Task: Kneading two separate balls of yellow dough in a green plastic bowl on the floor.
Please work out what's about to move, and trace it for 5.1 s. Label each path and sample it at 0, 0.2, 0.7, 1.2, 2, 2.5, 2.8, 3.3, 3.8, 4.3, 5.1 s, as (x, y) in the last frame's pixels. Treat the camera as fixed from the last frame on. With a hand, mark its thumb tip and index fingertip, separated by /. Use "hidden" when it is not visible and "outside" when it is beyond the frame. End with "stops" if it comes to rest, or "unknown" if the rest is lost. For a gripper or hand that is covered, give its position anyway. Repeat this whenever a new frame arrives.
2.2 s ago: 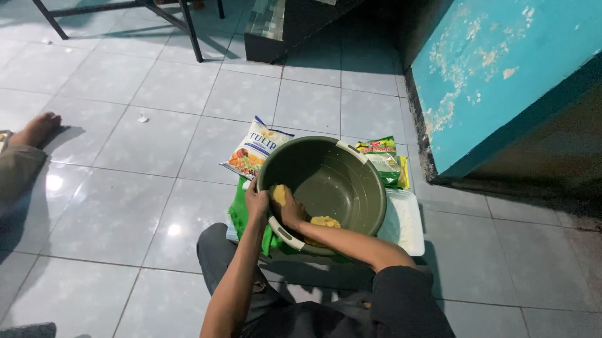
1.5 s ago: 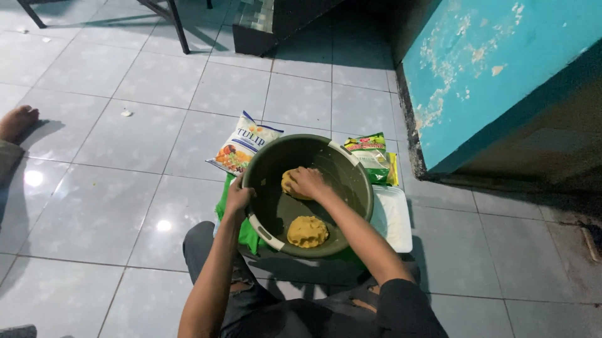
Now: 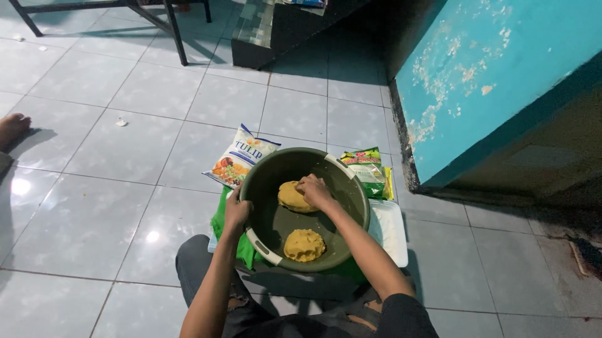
left hand: (253, 210)/(247, 184) (253, 209)/(247, 183) (252, 209)/(246, 182) (253, 209)/(247, 183) (253, 205)/(247, 180) (254, 207)/(248, 180) (254, 204)/(249, 176) (248, 201)/(242, 172) (251, 201)/(245, 170) (253, 197)/(250, 166) (254, 197)/(249, 166)
right hand: (304, 190)/(298, 193) (308, 190)/(297, 188) (308, 189)/(298, 188) (306, 183)/(294, 179) (294, 186)/(295, 181) (303, 178)/(313, 189) (295, 180)/(303, 185) (292, 180)/(306, 184) (309, 166)/(311, 176) (294, 179)/(295, 183) (300, 173)/(301, 178)

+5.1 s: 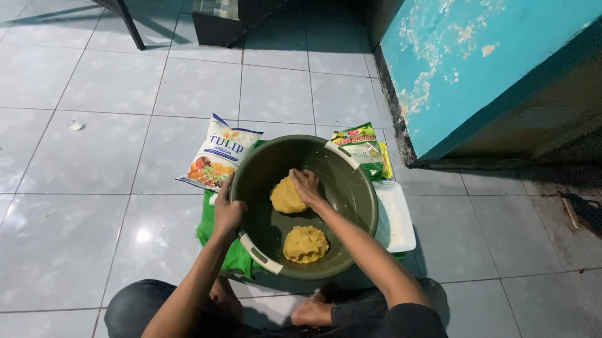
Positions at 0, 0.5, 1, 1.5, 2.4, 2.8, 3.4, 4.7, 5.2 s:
yellow dough ball: (289, 195) (277, 199) (279, 198) (265, 201) (287, 180) (286, 203) (286, 203) (278, 210) (279, 210)
right hand: (291, 170)/(293, 173) (257, 195)/(267, 182) (281, 175)/(280, 176) (253, 211)/(256, 188) (272, 172)/(288, 155) (283, 149)/(287, 143) (265, 149)/(277, 148) (250, 174)/(267, 169) (252, 167)/(266, 165)

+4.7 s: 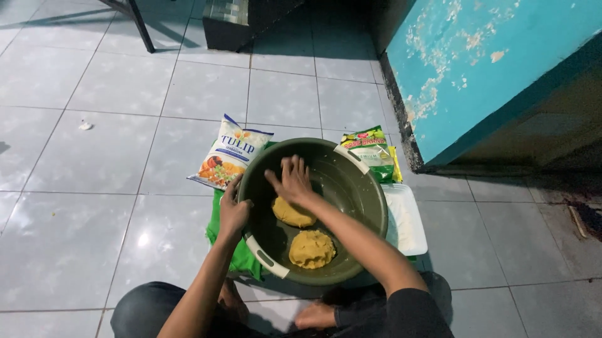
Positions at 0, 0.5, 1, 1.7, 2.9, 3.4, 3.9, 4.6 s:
right hand: (264, 174)/(281, 169) (265, 167)/(279, 165) (268, 168)/(280, 165) (268, 185)/(276, 176) (263, 191)/(277, 183) (269, 175)/(273, 177) (280, 183)/(288, 191) (279, 191)/(285, 195)

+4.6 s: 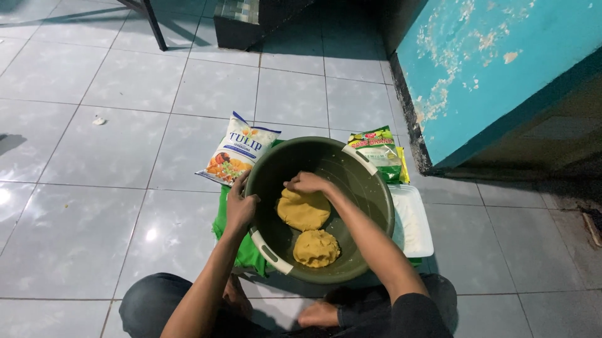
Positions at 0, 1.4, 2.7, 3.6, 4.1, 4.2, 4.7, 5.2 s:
right hand: (285, 188)/(291, 192) (281, 223)/(279, 212) (290, 226)/(289, 198) (294, 214)/(296, 199) (306, 162)/(291, 183) (306, 159)/(291, 182) (285, 192)/(289, 178) (300, 149)/(295, 172)

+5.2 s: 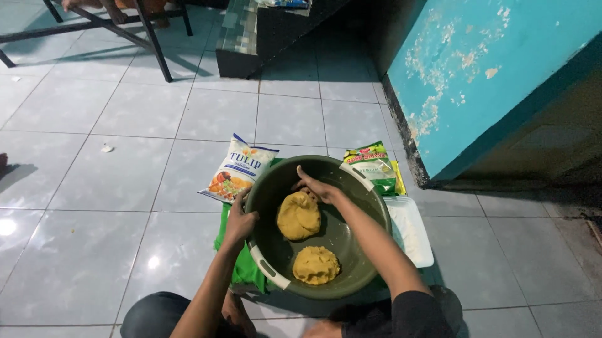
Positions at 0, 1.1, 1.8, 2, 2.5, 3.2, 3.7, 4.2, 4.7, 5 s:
yellow dough ball: (299, 216) (301, 224) (302, 212) (300, 216) (298, 216) (301, 218) (301, 227) stops
right hand: (296, 165)/(293, 188) (271, 215)/(284, 211) (293, 195)/(295, 180) (312, 170)/(299, 192) (289, 194)/(294, 196) (292, 180)/(295, 194) (277, 218)/(280, 210) (277, 197)/(287, 204) (282, 228)/(278, 216) (274, 225)/(280, 207)

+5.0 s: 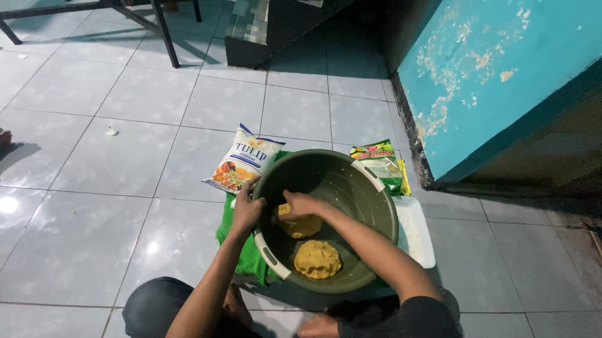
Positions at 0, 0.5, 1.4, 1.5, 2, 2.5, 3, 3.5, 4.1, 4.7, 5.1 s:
yellow dough ball: (299, 221) (302, 226) (308, 211) (308, 211) (306, 221) (304, 221) (308, 227) (309, 231) (308, 212) (304, 219) (305, 218)
right hand: (278, 218)/(284, 200) (293, 240)/(278, 210) (297, 173)/(294, 194) (297, 177)/(293, 193) (288, 209)/(296, 210) (282, 204)/(293, 206) (276, 209)/(290, 205) (285, 235)/(292, 211) (305, 183)/(302, 194) (292, 211)/(295, 194) (295, 181)/(297, 193)

